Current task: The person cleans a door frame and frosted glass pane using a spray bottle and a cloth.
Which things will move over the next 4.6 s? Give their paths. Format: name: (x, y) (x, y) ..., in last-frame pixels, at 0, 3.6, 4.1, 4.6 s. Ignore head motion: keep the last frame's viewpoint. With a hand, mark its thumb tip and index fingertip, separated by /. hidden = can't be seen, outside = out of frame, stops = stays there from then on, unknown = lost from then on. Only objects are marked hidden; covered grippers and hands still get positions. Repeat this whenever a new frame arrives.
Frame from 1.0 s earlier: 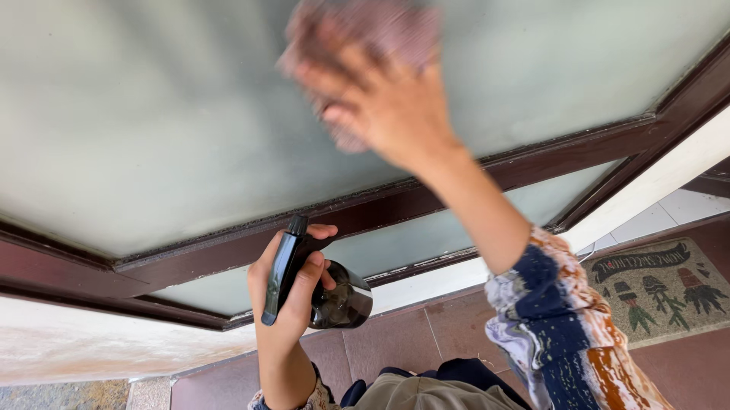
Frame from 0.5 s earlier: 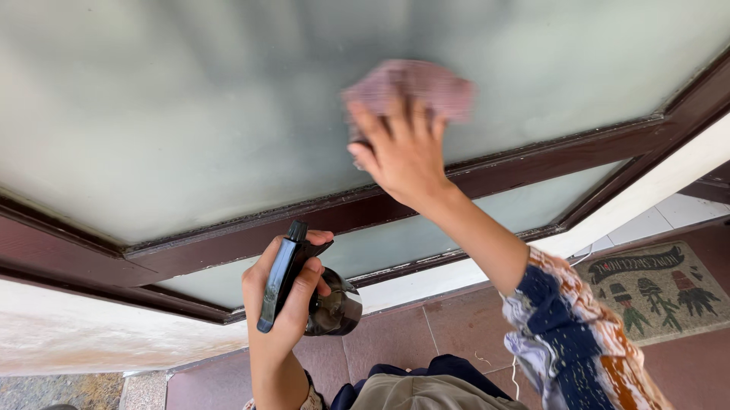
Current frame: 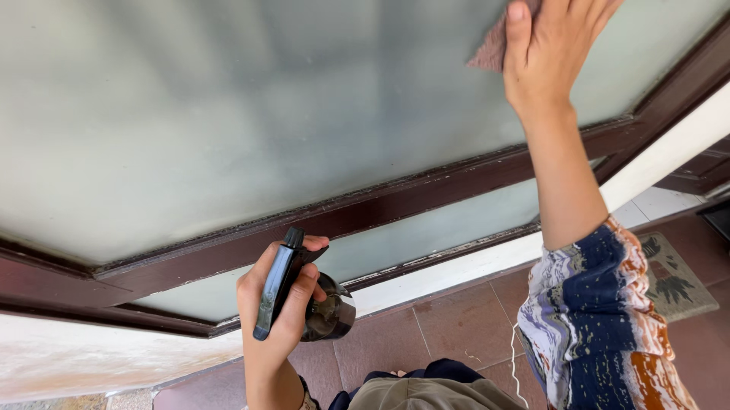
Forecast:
dark spray bottle with black trigger head: (305, 294) (571, 251) (569, 252) (560, 260)
dusty pink cleaning cloth: (502, 40) hidden (597, 31) (622, 20)
left hand: (310, 268)/(315, 247) (574, 225)/(573, 209) (571, 226)/(571, 209) (563, 235)/(562, 217)

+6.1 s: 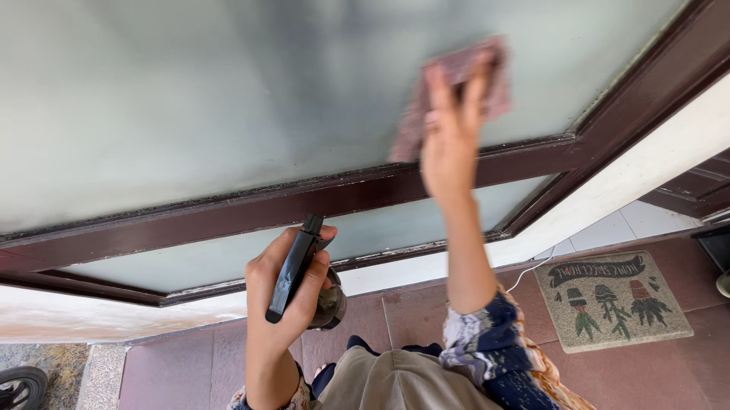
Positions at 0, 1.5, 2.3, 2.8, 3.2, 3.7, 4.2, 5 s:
dark spray bottle with black trigger head: (308, 282) (258, 278) (106, 317) (75, 339) (60, 352) (67, 359) (78, 371) outside
dusty pink cleaning cloth: (452, 93) (299, 162) (191, 171) (285, 162) (217, 129) (242, 172) (307, 108) (40, 205)
left hand: (318, 256)/(326, 234) (264, 248)/(271, 237) (113, 283)/(126, 265) (86, 307)/(100, 287) (71, 319)/(83, 297) (79, 328)/(90, 307) (87, 337)/(97, 314) outside
right hand: (437, 103)/(434, 73) (303, 171)/(301, 150) (200, 182)/(192, 170) (280, 169)/(289, 146) (228, 136)/(208, 104) (239, 179)/(243, 160) (300, 107)/(304, 78) (73, 222)/(20, 206)

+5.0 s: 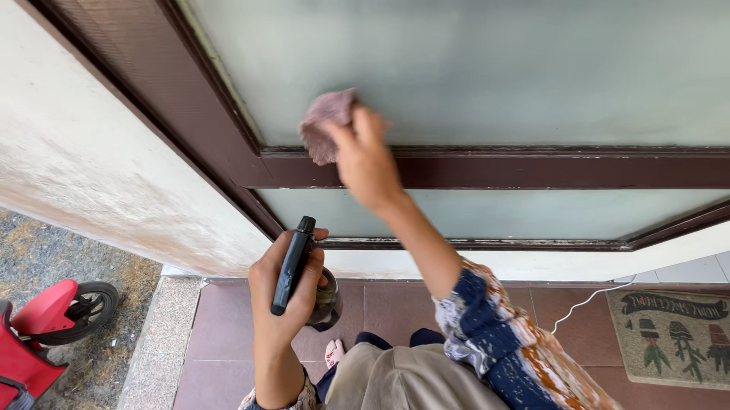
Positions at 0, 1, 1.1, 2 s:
dark spray bottle with black trigger head: (306, 280) (224, 245) (225, 240) (211, 179)
dusty pink cleaning cloth: (331, 125) (445, 104) (475, 108) (335, 101)
left hand: (314, 251)/(321, 232) (238, 218)/(251, 206) (240, 214)/(254, 203) (219, 137)/(235, 132)
right hand: (343, 146)/(322, 122) (442, 109)/(457, 81) (463, 110)/(493, 91) (312, 129)/(309, 107)

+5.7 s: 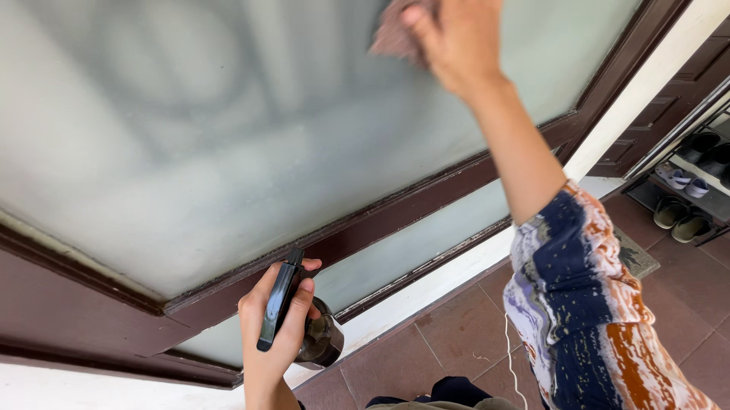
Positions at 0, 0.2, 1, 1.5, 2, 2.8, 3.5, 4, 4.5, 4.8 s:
dark spray bottle with black trigger head: (300, 319) (321, 305) (431, 248) (479, 241) (472, 272) (477, 284) (554, 255) (604, 201) (603, 194) (599, 193)
dusty pink cleaning cloth: hidden (476, 22) (550, 0) (533, 11) (569, 1) (514, 57) (590, 55) (632, 14) outside (630, 38)
left hand: (307, 277)/(312, 263) (327, 266)/(332, 254) (437, 216)/(436, 208) (482, 212)/(480, 205) (473, 240)/(469, 232) (478, 250)/(475, 243) (553, 226)/(548, 217) (603, 175)/(596, 167) (601, 170)/(595, 162) (598, 169)/(591, 161)

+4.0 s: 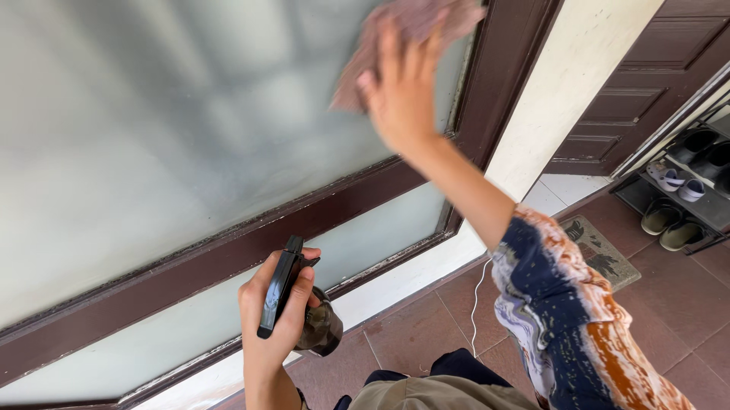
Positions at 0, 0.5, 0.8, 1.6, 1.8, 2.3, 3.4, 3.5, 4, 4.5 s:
dark spray bottle with black trigger head: (299, 304) (309, 292) (305, 289) (300, 305) (291, 314) (321, 306) (333, 340) (335, 353) (324, 347) (319, 351)
dusty pink cleaning cloth: (401, 43) (392, 6) (439, 67) (469, 156) (398, 194) (457, 154) (322, 236) (320, 236) (386, 190) (414, 168)
left hand: (308, 268)/(313, 253) (317, 258)/(321, 243) (314, 255)/(317, 242) (305, 273)/(308, 260) (295, 280)/(298, 267) (324, 276)/(327, 264) (334, 321)/(328, 307) (336, 335)/(330, 320) (326, 332)/(321, 314) (322, 334)/(319, 316)
right hand: (358, 74)/(382, 22) outside (408, 77)/(451, 39) (448, 156)/(474, 145) (377, 199)/(407, 180) (430, 159)/(459, 143) (311, 275)/(312, 248) (306, 275)/(306, 247) (360, 217)/(371, 185) (392, 186)/(416, 160)

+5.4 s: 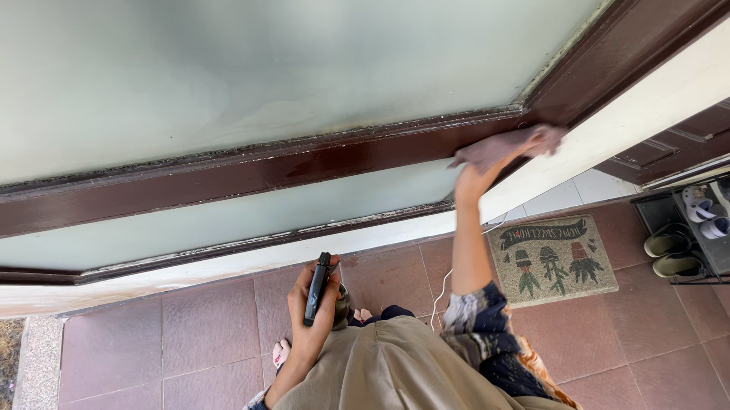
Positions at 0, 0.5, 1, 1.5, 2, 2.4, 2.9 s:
dark spray bottle with black trigger head: (325, 295) (328, 296) (326, 303) (304, 307) (303, 287) (281, 256) (250, 279)
dusty pink cleaning cloth: (508, 147) (558, 114) (471, 150) (391, 146) (446, 131) (337, 152) (322, 144)
left hand: (334, 276)/(336, 260) (336, 281)/(338, 263) (336, 287)/(339, 268) (314, 291)/(313, 273) (310, 267)/(309, 251) (291, 239)/(290, 220) (260, 258)/(258, 241)
right hand: (467, 144)/(527, 136) (533, 110)/(582, 101) (439, 154)/(484, 137) (351, 154)/(387, 133) (406, 129)/(449, 114) (315, 178)/(323, 160) (279, 158)/(305, 129)

